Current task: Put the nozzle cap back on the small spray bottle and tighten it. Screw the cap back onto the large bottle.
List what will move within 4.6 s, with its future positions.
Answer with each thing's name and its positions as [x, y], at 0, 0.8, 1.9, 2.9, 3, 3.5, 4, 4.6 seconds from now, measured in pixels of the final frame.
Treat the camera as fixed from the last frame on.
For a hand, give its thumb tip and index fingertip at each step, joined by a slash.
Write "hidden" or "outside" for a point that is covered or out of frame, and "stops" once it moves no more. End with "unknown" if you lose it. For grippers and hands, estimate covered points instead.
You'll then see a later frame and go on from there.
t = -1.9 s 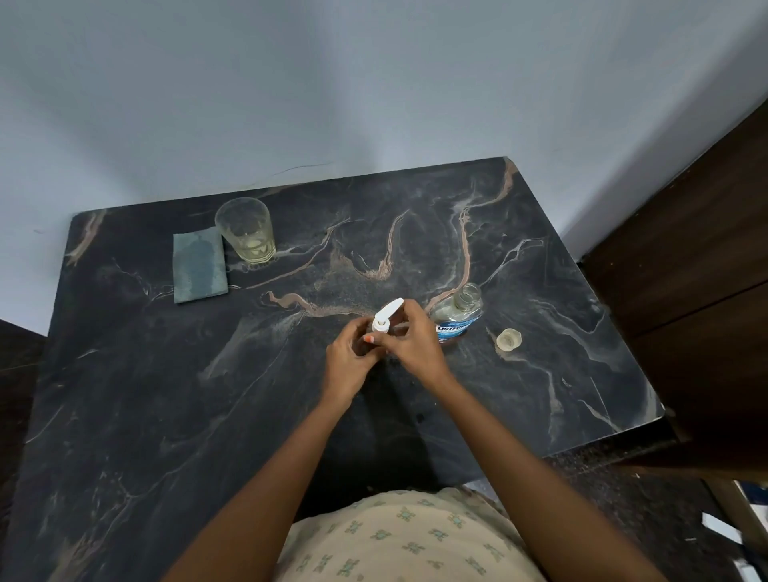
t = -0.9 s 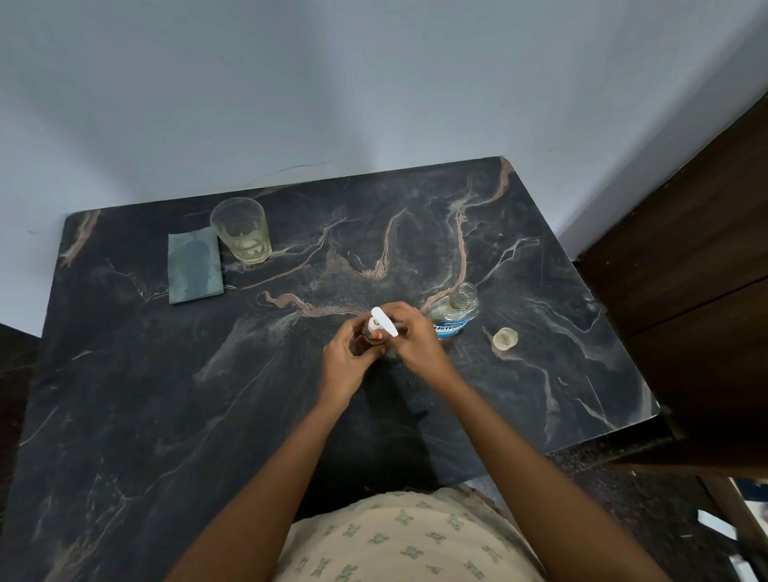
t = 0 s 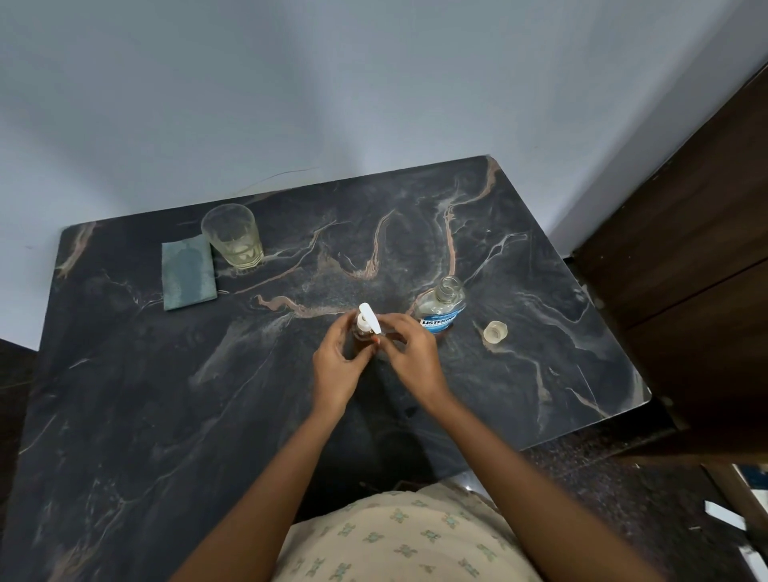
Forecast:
translucent off-white bottle cap: [494, 332] [494, 332] [479, 304] [451, 285] stops
left hand: [376, 351]/[356, 312] [434, 358]/[410, 314] [446, 321]/[437, 289] stops
right hand: [380, 338]/[374, 313] [464, 351]/[466, 338] [474, 315]/[478, 292] [460, 287]/[438, 267] [461, 286]/[437, 267] [449, 293]/[447, 273] [465, 293]/[433, 276] [460, 290]/[432, 271]

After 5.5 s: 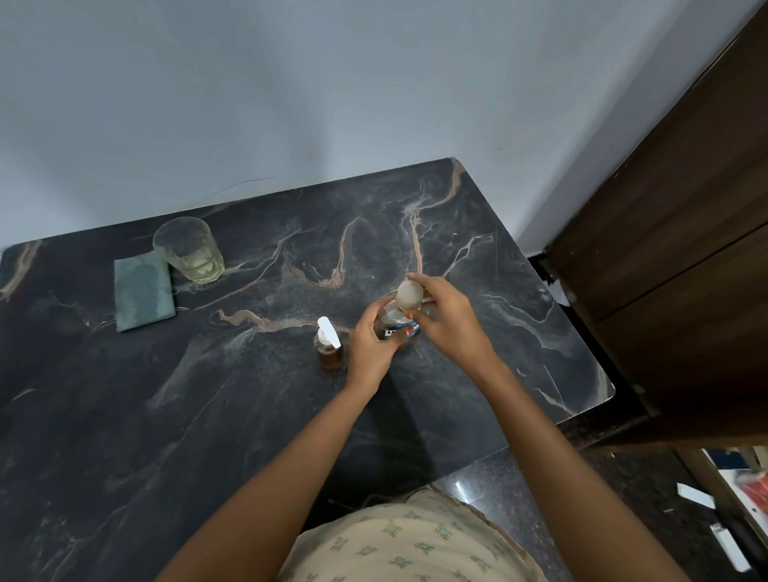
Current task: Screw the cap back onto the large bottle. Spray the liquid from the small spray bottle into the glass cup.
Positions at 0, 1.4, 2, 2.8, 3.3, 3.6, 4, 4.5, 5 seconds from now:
clear glass cup: [190, 250] [190, 250] [185, 245] [198, 275] [229, 356] [258, 386] [269, 388] stops
left hand: [415, 329]/[397, 297] [228, 361]/[197, 329] [197, 275]/[157, 249] [212, 308]/[183, 270] [245, 395]/[213, 347] [271, 424]/[240, 375] [279, 428]/[251, 376] [287, 434]/[246, 372] [289, 426]/[251, 370]
right hand: [409, 314]/[408, 277] [240, 351]/[241, 318] [188, 278]/[220, 233] [200, 297]/[212, 259] [227, 387]/[239, 333] [252, 418]/[269, 365] [264, 419]/[284, 368] [299, 414]/[303, 367] [335, 366]/[331, 318]

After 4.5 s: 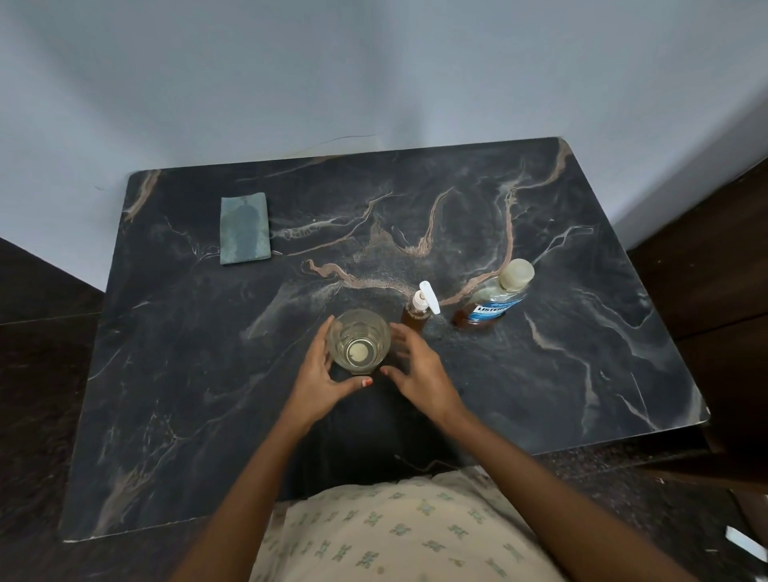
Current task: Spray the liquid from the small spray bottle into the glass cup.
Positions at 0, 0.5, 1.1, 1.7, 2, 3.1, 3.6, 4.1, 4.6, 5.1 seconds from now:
small amber spray bottle with white nozzle: [418, 310] [418, 311] [421, 314] [421, 345] [419, 347] [414, 352] stops
right hand: [381, 370]/[389, 327] [421, 331]/[423, 285] [419, 332]/[406, 297] [399, 352]/[427, 331] [392, 359]/[427, 330] [387, 362]/[401, 307] [396, 364]/[390, 333] [398, 364]/[391, 333] [397, 360]/[392, 325] [396, 361]/[391, 322]

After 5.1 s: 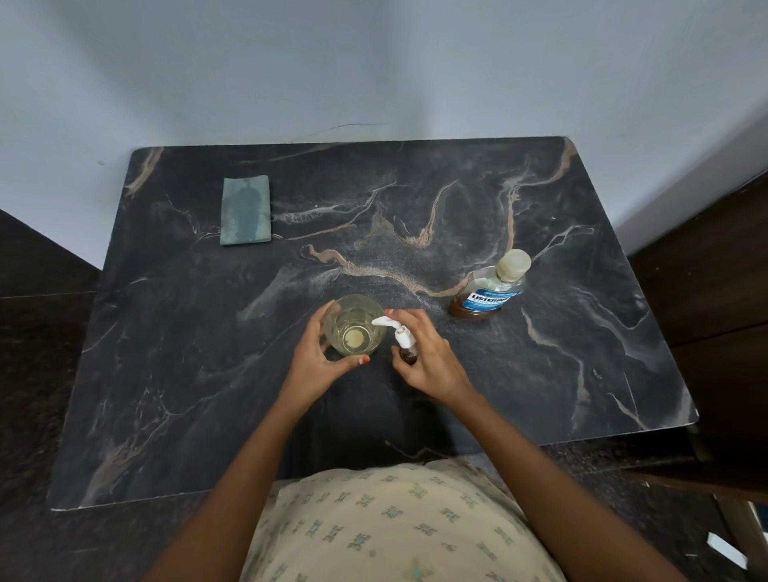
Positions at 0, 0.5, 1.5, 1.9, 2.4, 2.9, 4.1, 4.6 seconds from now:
small amber spray bottle with white nozzle: [406, 341] [408, 341] [408, 341] [415, 333] [419, 311] [420, 312] [400, 269] [375, 181]
clear glass cup: [354, 325] [354, 326] [354, 325] [355, 326] [354, 325] [355, 325] [328, 274] [298, 191]
left hand: [366, 362]/[338, 304] [367, 362]/[338, 305] [366, 362]/[338, 305] [366, 362]/[338, 305] [365, 363]/[339, 306] [366, 362]/[339, 305] [357, 299]/[308, 256] [326, 211]/[276, 182]
right hand: [391, 347]/[388, 308] [392, 347]/[389, 309] [394, 347]/[390, 316] [394, 342]/[401, 290] [390, 325]/[401, 297] [394, 327]/[405, 296] [388, 285]/[401, 258] [367, 202]/[379, 172]

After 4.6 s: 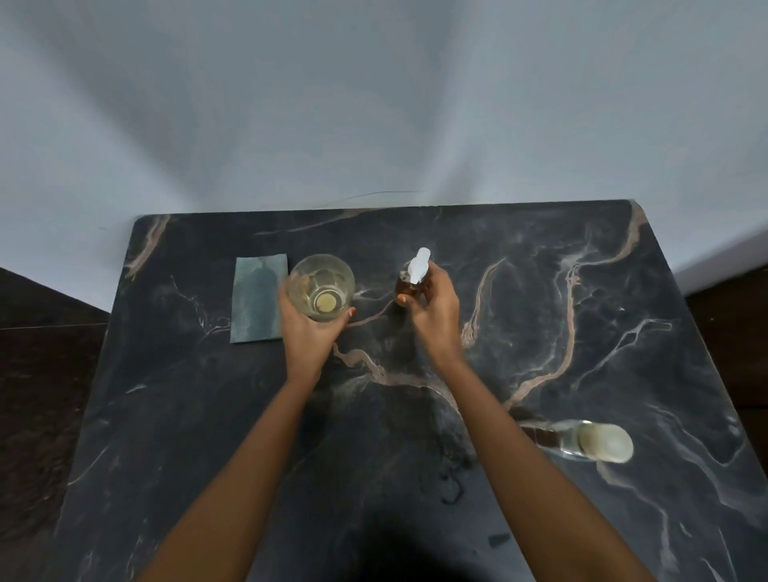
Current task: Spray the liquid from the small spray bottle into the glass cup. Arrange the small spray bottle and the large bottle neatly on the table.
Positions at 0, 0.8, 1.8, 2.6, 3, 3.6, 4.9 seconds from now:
small amber spray bottle with white nozzle: [413, 277] [401, 263] stops
large Listerine bottle: [560, 438] [560, 438] [560, 438] [558, 439] [558, 417] [495, 271] [484, 266]
translucent off-white bottle cap: [606, 443] [606, 443] [606, 443] [604, 442] [605, 419] [520, 242] [507, 234]
clear glass cup: [322, 288] [319, 269] stops
left hand: [353, 312]/[295, 275] [352, 292]/[293, 259] [417, 410]/[386, 360] [529, 451]/[521, 415] [526, 422]/[526, 397] [473, 284]/[466, 261] [459, 299]/[440, 267]
right hand: [401, 298]/[417, 263] [393, 285]/[403, 249] [436, 410]/[446, 371] [555, 458]/[581, 432] [545, 428]/[567, 397] [490, 286]/[507, 261] [476, 304]/[509, 268]

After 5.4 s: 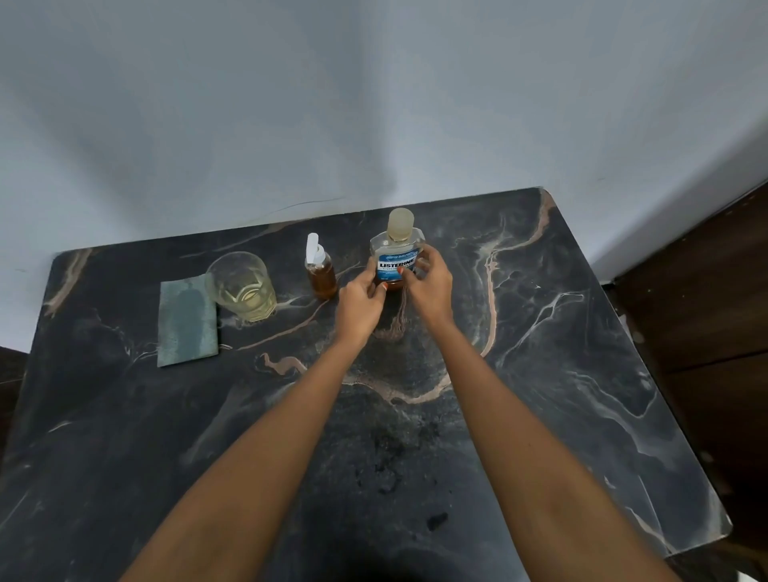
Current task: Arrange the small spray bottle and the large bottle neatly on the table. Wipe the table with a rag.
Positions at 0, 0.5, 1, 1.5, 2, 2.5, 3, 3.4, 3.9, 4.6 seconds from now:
folded grey-green rag: [187, 320] [187, 320] [187, 320] [183, 316] [187, 336] [253, 423] [394, 495] [405, 488] [447, 477] [366, 502]
left hand: [382, 285]/[368, 256] [378, 297]/[363, 266] [264, 355]/[261, 329] [165, 338]/[152, 332] [171, 360]/[168, 355] [230, 425]/[236, 418] [367, 494]/[364, 490] [382, 491]/[381, 484] [314, 486]/[304, 454] [289, 488]/[278, 451]
right hand: [401, 271]/[417, 247] [400, 286]/[421, 260] [290, 343]/[292, 323] [203, 336]/[215, 328] [207, 354]/[210, 342] [275, 443]/[273, 420] [431, 513]/[425, 486] [382, 535]/[413, 471] [437, 487]/[436, 443] [346, 521]/[339, 480]

